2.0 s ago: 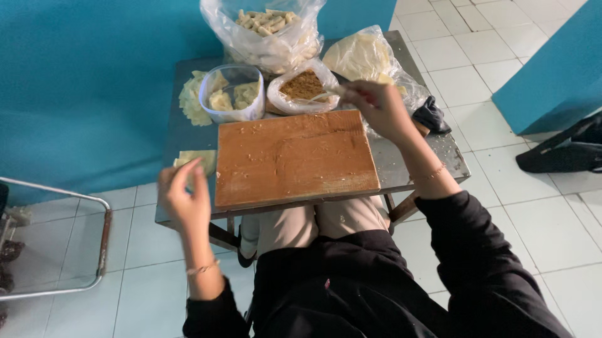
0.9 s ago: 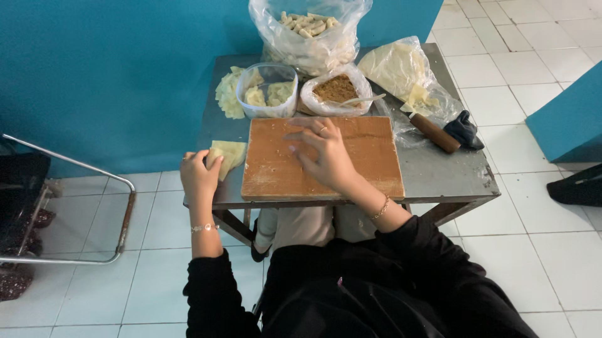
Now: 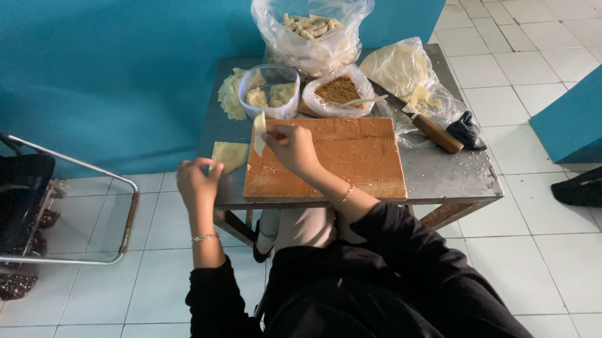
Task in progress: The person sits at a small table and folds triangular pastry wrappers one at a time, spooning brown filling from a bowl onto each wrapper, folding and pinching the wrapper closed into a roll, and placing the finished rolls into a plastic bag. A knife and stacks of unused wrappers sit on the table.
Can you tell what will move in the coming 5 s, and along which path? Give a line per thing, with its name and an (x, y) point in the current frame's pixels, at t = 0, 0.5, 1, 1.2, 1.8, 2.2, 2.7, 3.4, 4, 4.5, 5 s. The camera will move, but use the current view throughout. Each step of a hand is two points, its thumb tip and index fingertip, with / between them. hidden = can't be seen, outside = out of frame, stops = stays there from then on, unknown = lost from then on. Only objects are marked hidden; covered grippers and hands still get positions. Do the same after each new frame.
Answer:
small stack of pale yellow wrappers: (260, 133) (222, 158) (220, 158) (220, 159) (251, 120) (304, 175) (316, 183) (322, 193) (320, 164) (319, 160) (313, 169)
left hand: (222, 164)/(210, 161) (210, 166)/(207, 155) (213, 162)/(205, 154) (214, 157)/(205, 151) (231, 147)/(231, 139) (284, 188)/(301, 171) (313, 208)/(308, 174) (318, 215)/(323, 197) (315, 182)/(314, 157) (302, 164)/(315, 150) (285, 169)/(300, 161)
right hand: (264, 135)/(265, 131) (238, 164)/(237, 162) (229, 163)/(228, 158) (232, 172)/(233, 162) (254, 121)/(259, 122) (315, 186)/(310, 172) (318, 208)/(326, 193) (322, 209)/(323, 200) (324, 182)/(325, 172) (335, 157)/(332, 157) (366, 136)/(359, 140)

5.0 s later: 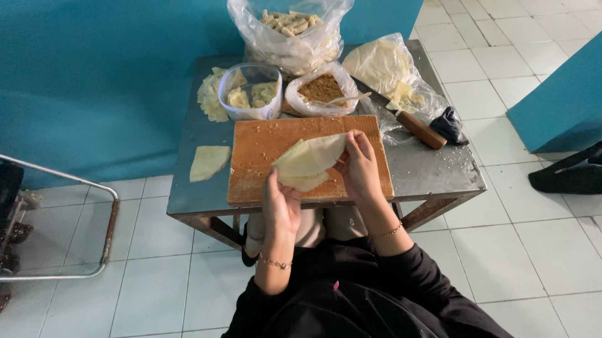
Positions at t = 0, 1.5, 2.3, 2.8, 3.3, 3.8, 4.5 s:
small stack of pale yellow wrappers: (299, 169) (298, 173) (287, 177) (282, 176) (284, 171) (283, 172) (277, 177)
triangular pastry wrapper: (325, 150) (344, 139) stops
triangular pastry wrapper: hidden hidden (309, 133) (292, 137) (298, 137) stops
left hand: (271, 170)/(286, 162) (288, 185)/(289, 168) (276, 184)/(276, 173) (269, 186)/(269, 175) (261, 187)/(283, 169) (289, 186)/(274, 162) (275, 189)/(262, 165)
right hand: (351, 134)/(344, 138) (350, 137)/(358, 127) (316, 127)/(315, 126) (300, 147)/(303, 145) (288, 194)/(288, 175) (295, 184)/(293, 180) (331, 147)/(328, 150)

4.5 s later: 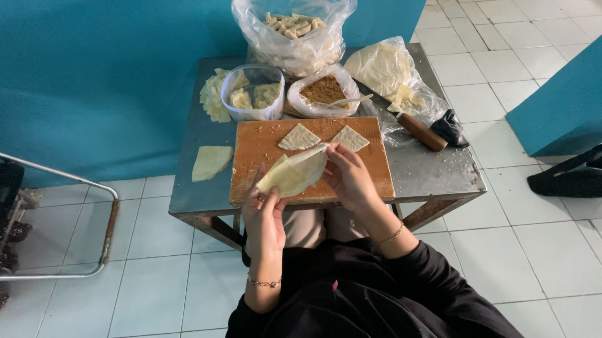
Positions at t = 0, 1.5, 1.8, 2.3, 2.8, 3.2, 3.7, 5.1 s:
small stack of pale yellow wrappers: (278, 177) (281, 174) (283, 173) (280, 174) (263, 168) (233, 179) (233, 182) (251, 174)
triangular pastry wrapper: (306, 166) (324, 173) stops
triangular pastry wrapper: hidden hidden hidden hidden (276, 161) (286, 144) (268, 173) (275, 173)
left hand: (276, 189)/(263, 166) (275, 193)/(265, 165) (283, 192)/(272, 165) (285, 190)/(262, 163) (261, 175)/(245, 150) (223, 182)/(202, 163) (224, 184)/(202, 165) (257, 185)/(224, 161)
right hand: (332, 148)/(329, 152) (318, 194)/(305, 179) (293, 194)/(288, 180) (292, 187)/(294, 177) (275, 169)/(277, 155) (290, 139)/(290, 132) (261, 170)/(258, 161) (264, 179)/(264, 171)

